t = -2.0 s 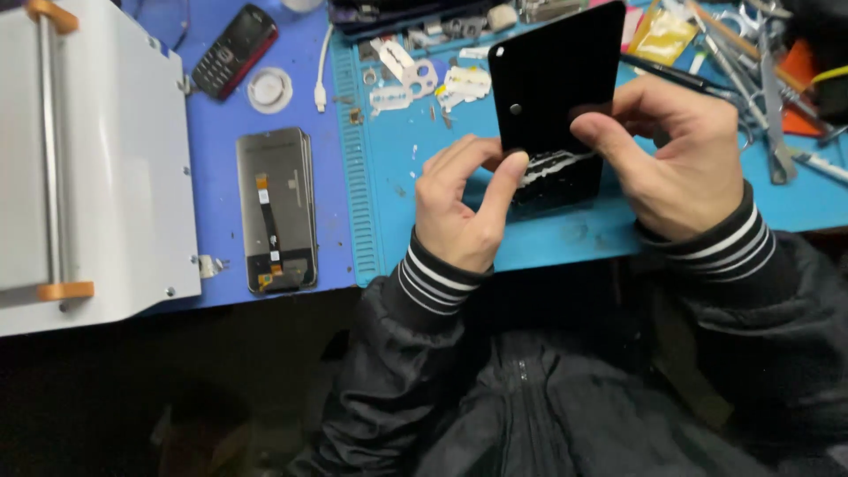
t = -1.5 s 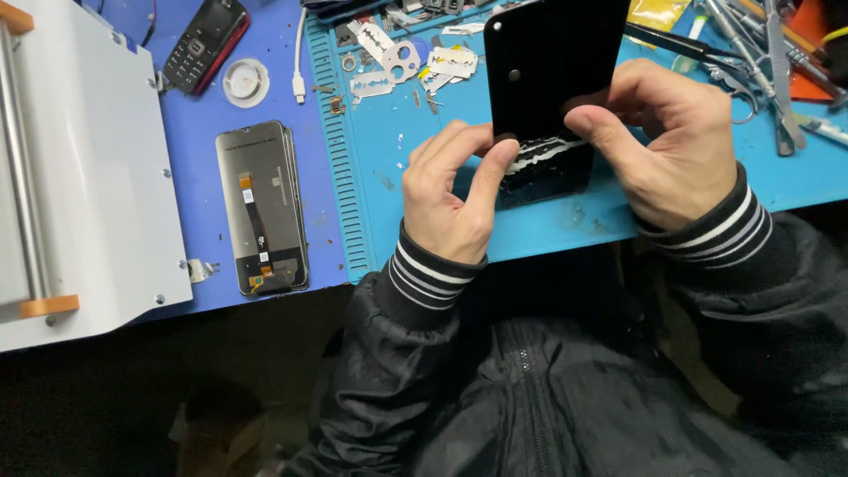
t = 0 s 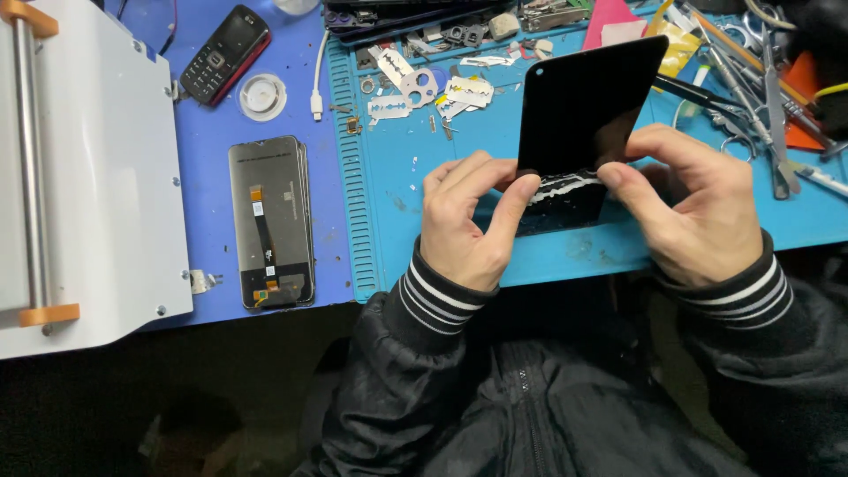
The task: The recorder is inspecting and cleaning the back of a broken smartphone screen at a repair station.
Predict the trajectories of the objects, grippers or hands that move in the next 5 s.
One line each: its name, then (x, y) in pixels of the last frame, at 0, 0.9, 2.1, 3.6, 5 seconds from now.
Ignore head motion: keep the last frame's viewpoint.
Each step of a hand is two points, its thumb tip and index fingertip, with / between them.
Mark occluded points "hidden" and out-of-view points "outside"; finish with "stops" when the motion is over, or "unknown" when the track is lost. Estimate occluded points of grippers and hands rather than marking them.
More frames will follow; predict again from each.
right hand: (606, 166)/(606, 159) (609, 142)/(618, 152) (600, 160)/(606, 159) (609, 142)/(606, 157) (600, 180)/(603, 162)

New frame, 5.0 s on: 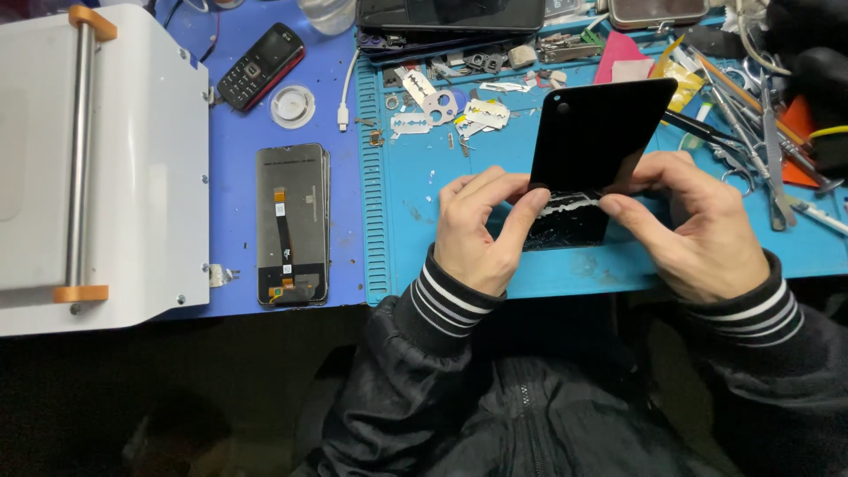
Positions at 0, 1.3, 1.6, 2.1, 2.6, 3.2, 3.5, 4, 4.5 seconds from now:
left hand: (544, 195)/(542, 197) (541, 195)/(540, 204) (542, 194)/(539, 206) (539, 194)/(539, 201) (536, 195)/(533, 208) (540, 198)/(533, 212) stops
right hand: (612, 201)/(615, 184) (614, 186)/(613, 182) (594, 198)/(605, 184) (594, 190)/(603, 184) (592, 173)/(603, 189) (579, 188)/(580, 174) (576, 218)/(577, 188) (580, 210)/(580, 193) (573, 208)/(584, 202)

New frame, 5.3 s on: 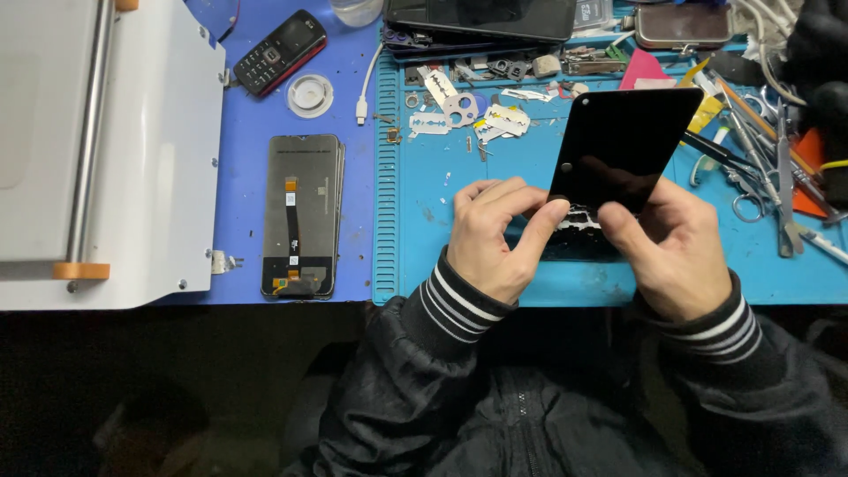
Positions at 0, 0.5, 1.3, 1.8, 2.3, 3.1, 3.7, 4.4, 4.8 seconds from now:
left hand: (564, 207)/(550, 225) (563, 205)/(551, 222) (564, 204)/(552, 219) (563, 207)/(551, 222) (559, 205)/(555, 230) (558, 203)/(551, 225) (554, 204)/(554, 225) (543, 200)/(530, 234) (546, 203)/(535, 234)
right hand: (605, 210)/(598, 178) (591, 228)/(595, 193) (597, 199)/(601, 189) (590, 187)/(598, 179) (588, 226)/(596, 188) (579, 203)/(595, 192) (572, 208)/(589, 192) (567, 228)/(587, 202) (567, 211)/(583, 204)

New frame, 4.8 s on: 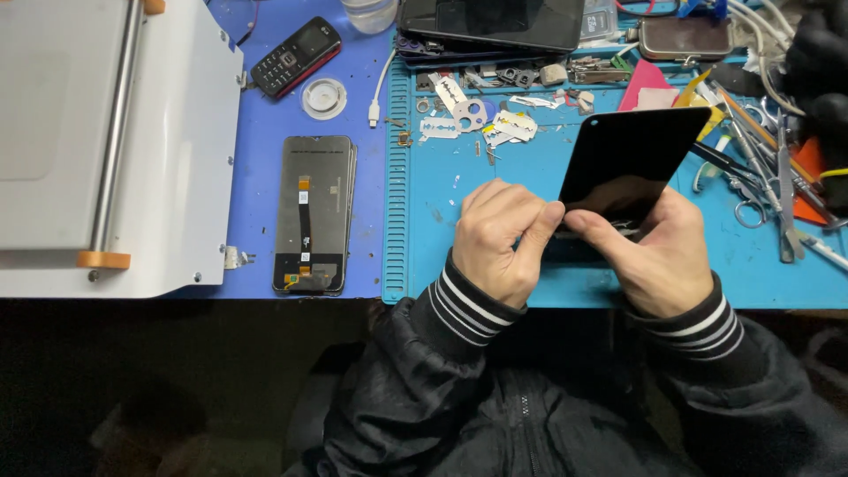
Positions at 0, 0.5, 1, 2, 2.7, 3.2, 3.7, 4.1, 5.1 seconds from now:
cracked black smartphone screen: (621, 182) (610, 172) (606, 169) (616, 170) stops
left hand: (555, 206)/(543, 237) (543, 201)/(550, 220) (588, 202)/(544, 222) (582, 207)/(577, 204) (574, 212)/(561, 228) (582, 198)/(569, 207) (587, 175)/(563, 208) (570, 219)/(569, 198) (570, 207)/(566, 205)
right hand: (572, 217)/(588, 210) (615, 204)/(616, 188) (610, 202)/(616, 197) (624, 201)/(625, 195) (617, 200)/(620, 195) stops

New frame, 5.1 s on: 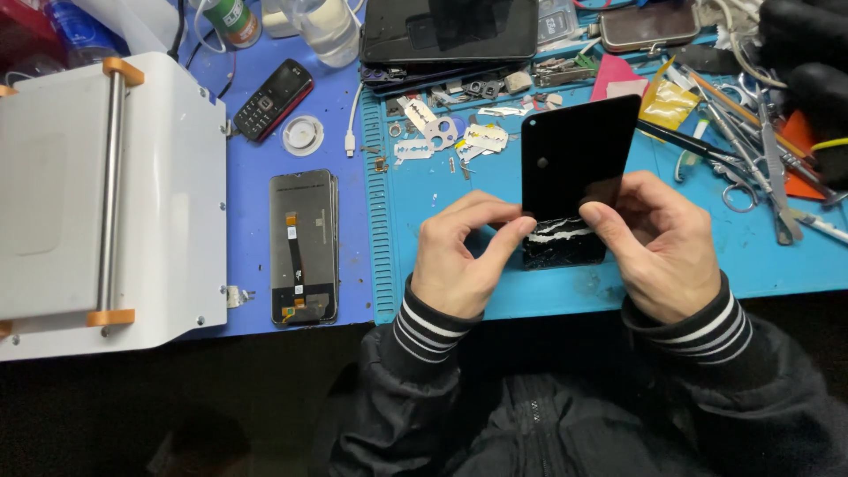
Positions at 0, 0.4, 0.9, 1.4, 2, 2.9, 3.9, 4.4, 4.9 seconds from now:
left hand: (530, 221)/(529, 219) (523, 199)/(521, 228) (508, 203)/(521, 194) (527, 242)/(522, 219) (525, 231)/(528, 218) (535, 211)/(525, 236) (531, 237)/(537, 225) (538, 230)/(533, 228) (535, 229)/(524, 233)

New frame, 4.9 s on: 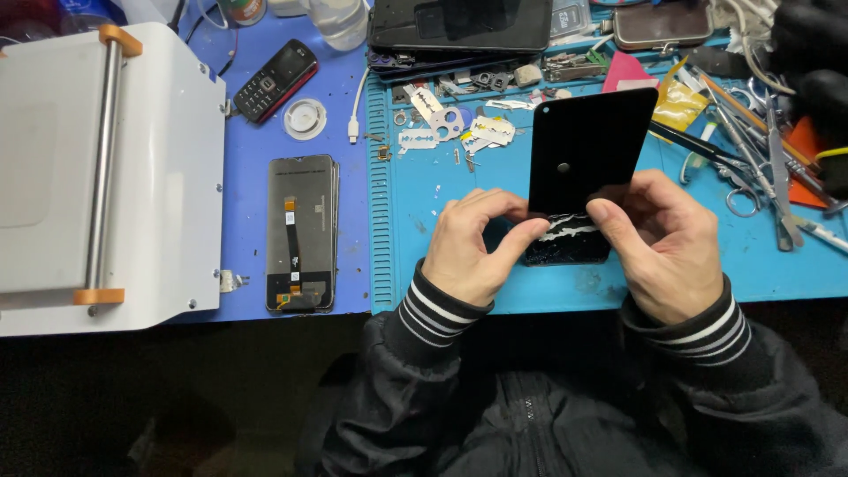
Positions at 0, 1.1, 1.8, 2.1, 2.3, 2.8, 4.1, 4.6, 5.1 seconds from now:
right hand: (594, 204)/(602, 197) (595, 203)/(602, 192) (589, 201)/(613, 159) (550, 212)/(589, 151) (560, 223)/(584, 162) (559, 220)/(585, 157) (558, 229)/(579, 167) (560, 226)/(587, 170) (558, 229)/(586, 180)

